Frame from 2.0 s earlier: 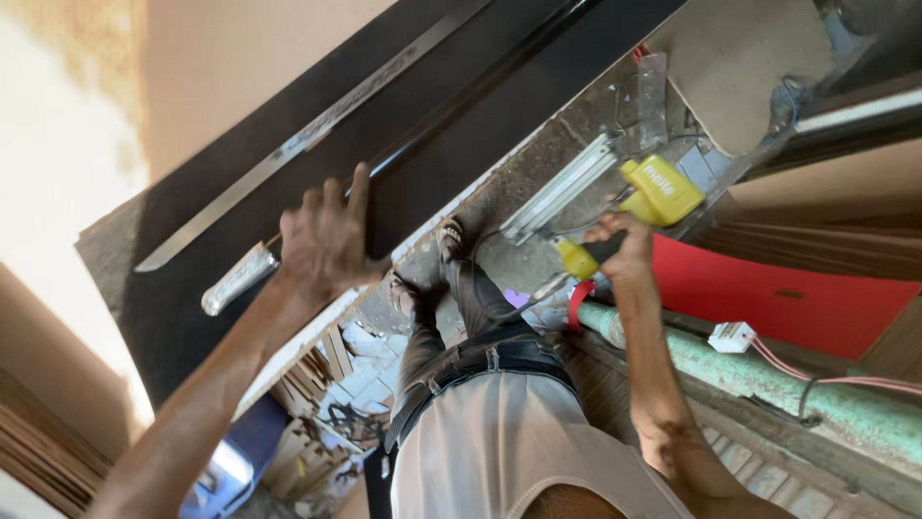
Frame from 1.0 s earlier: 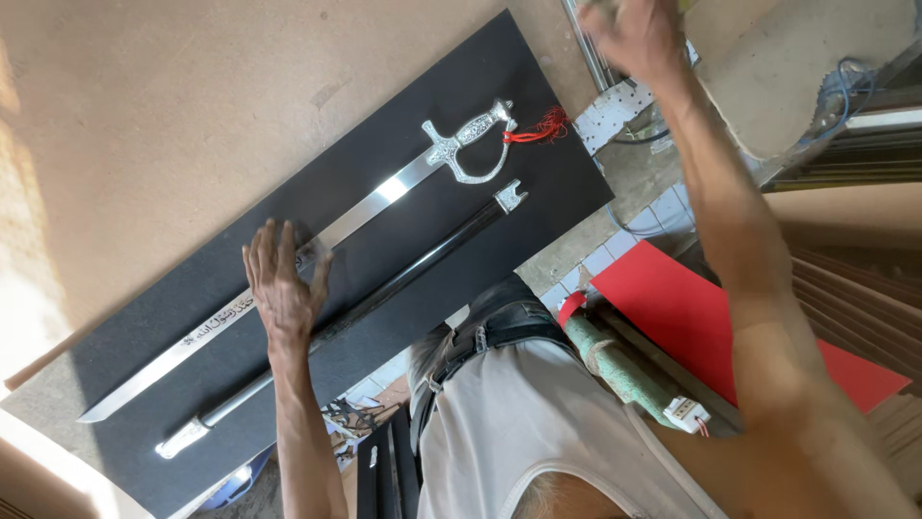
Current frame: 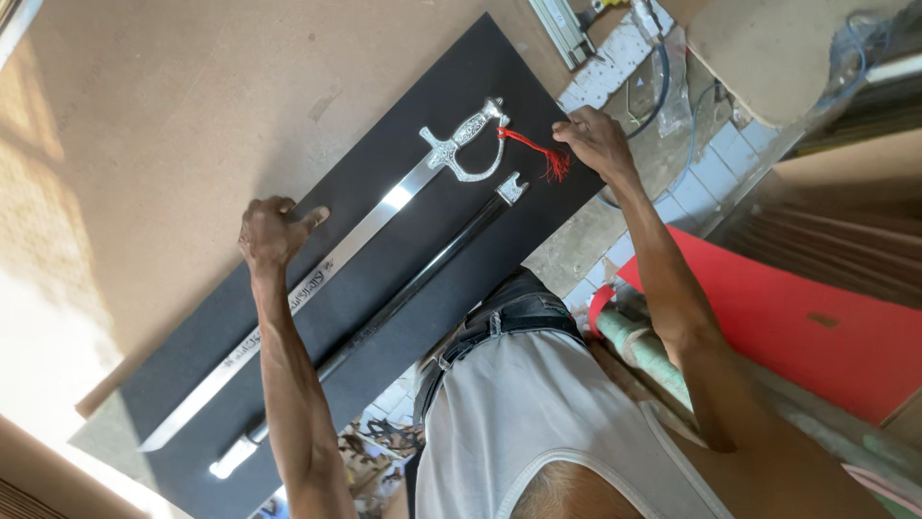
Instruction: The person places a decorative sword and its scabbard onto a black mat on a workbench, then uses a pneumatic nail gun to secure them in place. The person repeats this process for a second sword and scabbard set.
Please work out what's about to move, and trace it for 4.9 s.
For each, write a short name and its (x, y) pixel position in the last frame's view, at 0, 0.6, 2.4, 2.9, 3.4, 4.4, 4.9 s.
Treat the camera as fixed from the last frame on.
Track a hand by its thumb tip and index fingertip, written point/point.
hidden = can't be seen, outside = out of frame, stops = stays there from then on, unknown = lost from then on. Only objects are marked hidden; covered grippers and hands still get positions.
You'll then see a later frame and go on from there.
black board with mounted sword and scabbard: (367, 281) (548, 405) hidden hidden outside hidden hidden
left hand: (328, 214)/(291, 207) (464, 247)/(395, 249) (468, 370)/(472, 363) (464, 400)/(467, 389) (469, 407)/(471, 400) (415, 194)/(418, 187) (353, 197)/(302, 186)
right hand: (557, 134)/(568, 131) outside/(792, 467) unknown

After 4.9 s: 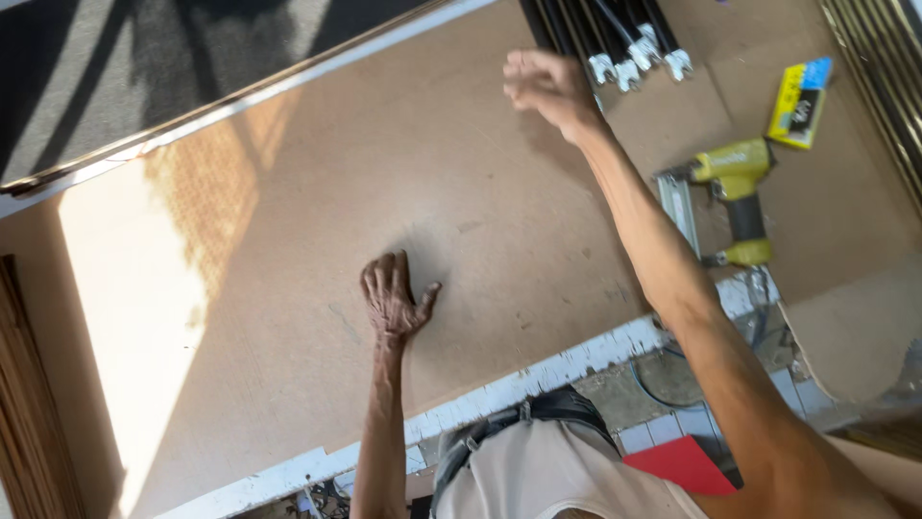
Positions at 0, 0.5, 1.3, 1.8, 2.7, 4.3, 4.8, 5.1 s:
black rectangular board: (187, 58) (187, 58) (223, 58) (184, 78) (452, 340) (386, 347) (374, 349) (374, 349)
left hand: (434, 283)/(399, 255) (441, 294)/(406, 265) (442, 289)/(409, 262) (437, 272)/(403, 243) (242, 294)/(107, 276) (338, 365)/(312, 328) (346, 365)/(312, 327) (346, 368)/(311, 331)
right hand: (509, 88)/(508, 55) (460, 23)/(468, 7) outside (452, 23)/(461, 3) (793, 310)/(814, 302) (396, 450)/(376, 413) (536, 206)/(558, 186) (416, 342)/(406, 302)

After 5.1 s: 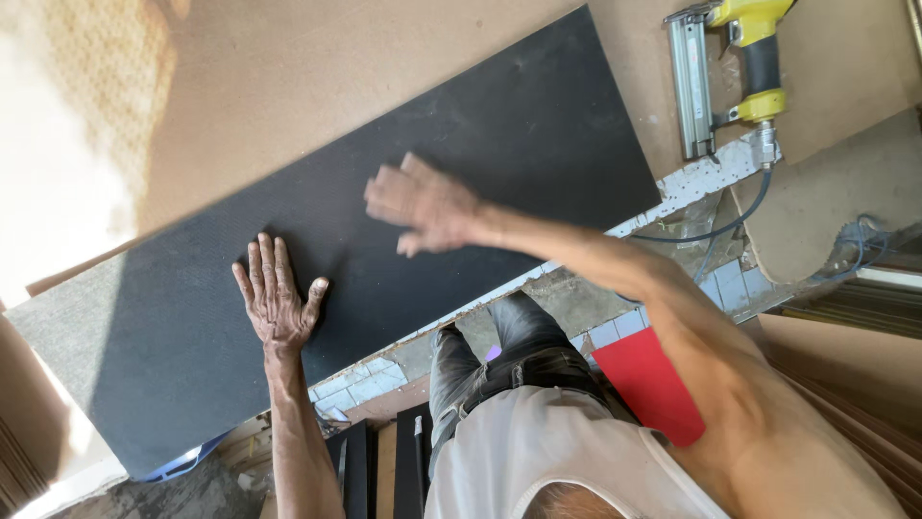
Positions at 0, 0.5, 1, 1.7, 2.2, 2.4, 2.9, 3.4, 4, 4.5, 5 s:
black rectangular board: (353, 245) (353, 245) (353, 245) (353, 245) (353, 245) (353, 245) (360, 245) (370, 253) (373, 205) (326, 214) (326, 214)
left hand: (324, 278)/(275, 242) (325, 279)/(275, 243) (321, 277)/(271, 242) (470, 266)/(437, 229) (167, 406)/(123, 423) (138, 433)/(120, 421) (156, 390)/(129, 399) (127, 367)/(109, 368) (125, 337)/(76, 347) outside outside
right hand: (400, 244)/(384, 201) (407, 184)/(420, 127) (494, 182)/(518, 137) (554, 183)/(585, 138) (325, 363)/(341, 316) (274, 499)/(244, 488) (270, 356)/(231, 327) (611, 131)/(652, 111) (534, 67)/(561, 10) (434, 113)/(444, 62) (346, 206)/(336, 166)

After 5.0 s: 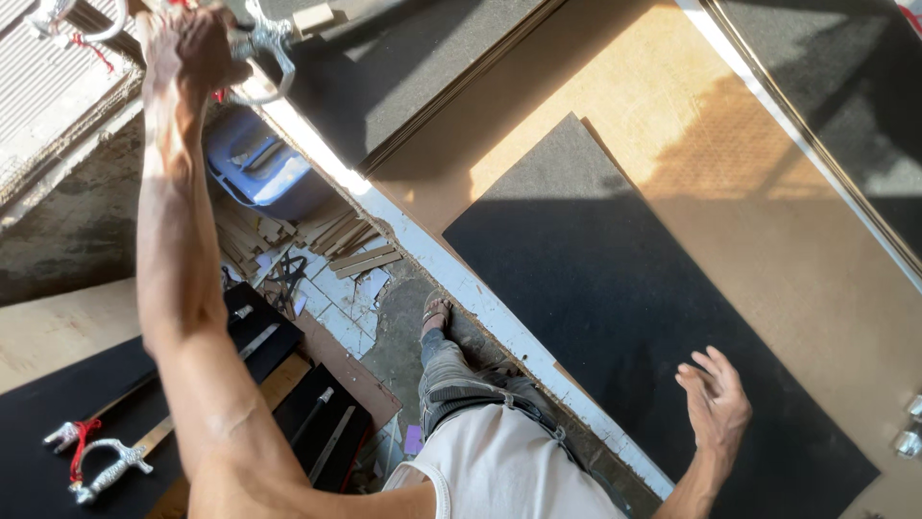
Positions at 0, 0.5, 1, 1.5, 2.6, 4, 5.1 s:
silver sword with red tassel: (339, 17) (523, 164) (536, 182) (553, 187) (642, 345) (629, 289) (591, 348)
left hand: (234, 36)/(232, 10) (505, 231)/(502, 245) (525, 231)/(529, 247) (541, 242)/(545, 257) (541, 341)/(567, 334) (531, 261)/(543, 249) (482, 241)/(489, 204)
right hand: (684, 368)/(707, 349) (508, 314)/(530, 257) (520, 298)/(519, 295) (550, 347)/(543, 337) (615, 357)/(624, 352) (772, 350)/(776, 342) (718, 508)/(747, 497)

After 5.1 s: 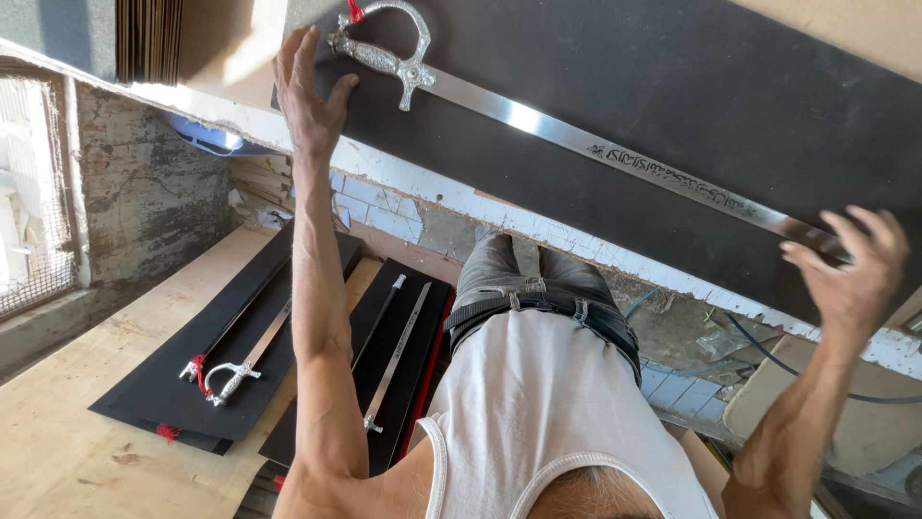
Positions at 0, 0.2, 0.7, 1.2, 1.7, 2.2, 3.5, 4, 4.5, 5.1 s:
yellow pneumatic nail gun: outside outside outside outside outside outside outside outside outside (621, 449)
black rectangular board: (605, 123) (605, 123) (605, 123) (605, 123) (605, 123) (605, 123) (605, 123) (605, 123) (638, 141) (561, 166)
silver sword with red tassel: (569, 137) (583, 147) (573, 159) (577, 159) (581, 145) (582, 146) (585, 162) (605, 163) (605, 163) (541, 179)
left hand: (357, 78)/(320, 27) (363, 87)/(326, 35) (295, 80)/(282, 29) (304, 74)/(303, 39) (331, 60)/(324, 34) (331, 60)/(323, 31) (303, 63)/(295, 29) (271, 42)/outside outside (560, 45)/outside
right hand: (787, 258)/(826, 233) (845, 286)/(884, 269) (837, 289)/(862, 275) (842, 284)/(847, 275) (847, 274)/(862, 256) (850, 276)/(869, 267) (822, 276)/(841, 271) outside outside (605, 444)/(620, 442)

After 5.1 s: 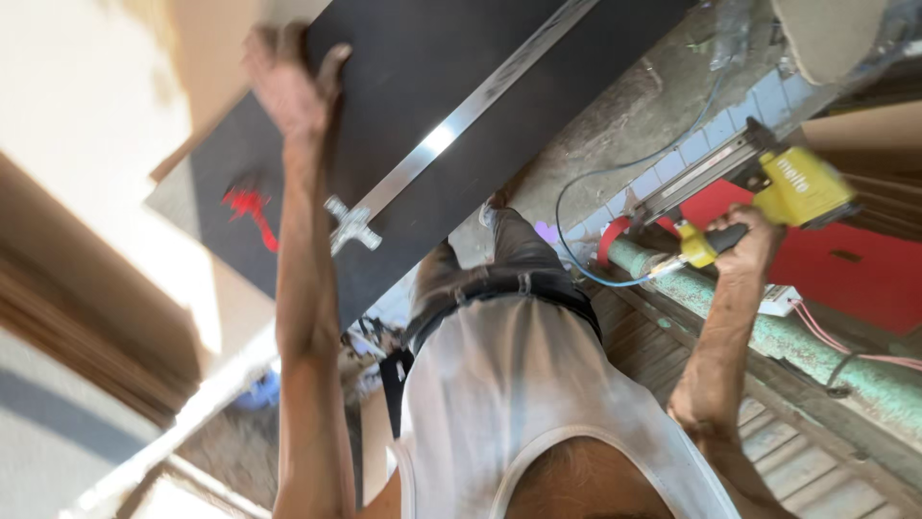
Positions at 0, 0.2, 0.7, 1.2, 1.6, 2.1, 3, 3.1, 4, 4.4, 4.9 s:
yellow pneumatic nail gun: (749, 195) (690, 213) (649, 193) (647, 179) (605, 172) (496, 207) (489, 226) (485, 227) (783, 153) (835, 76) (775, 28)
black rectangular board: (447, 108) (452, 115) (465, 131) (509, 97) (498, 110) (464, 105) (456, 103) (455, 102) (490, 89) (478, 91) (550, 9)
silver sword with red tassel: (447, 133) (462, 127) (502, 111) (508, 97) (483, 98) (464, 62) (461, 61) (462, 62) (506, 93) (498, 86) outside
right hand: (737, 208)/(744, 193) (691, 218)/(688, 217) (643, 207)/(647, 197) (637, 194)/(641, 173) (598, 200)/(579, 172) (491, 224)/(482, 218) (483, 233)/(490, 238) (480, 234)/(477, 235) (779, 165)/(778, 163) (821, 101)/(817, 82) (755, 67)/(743, 40)

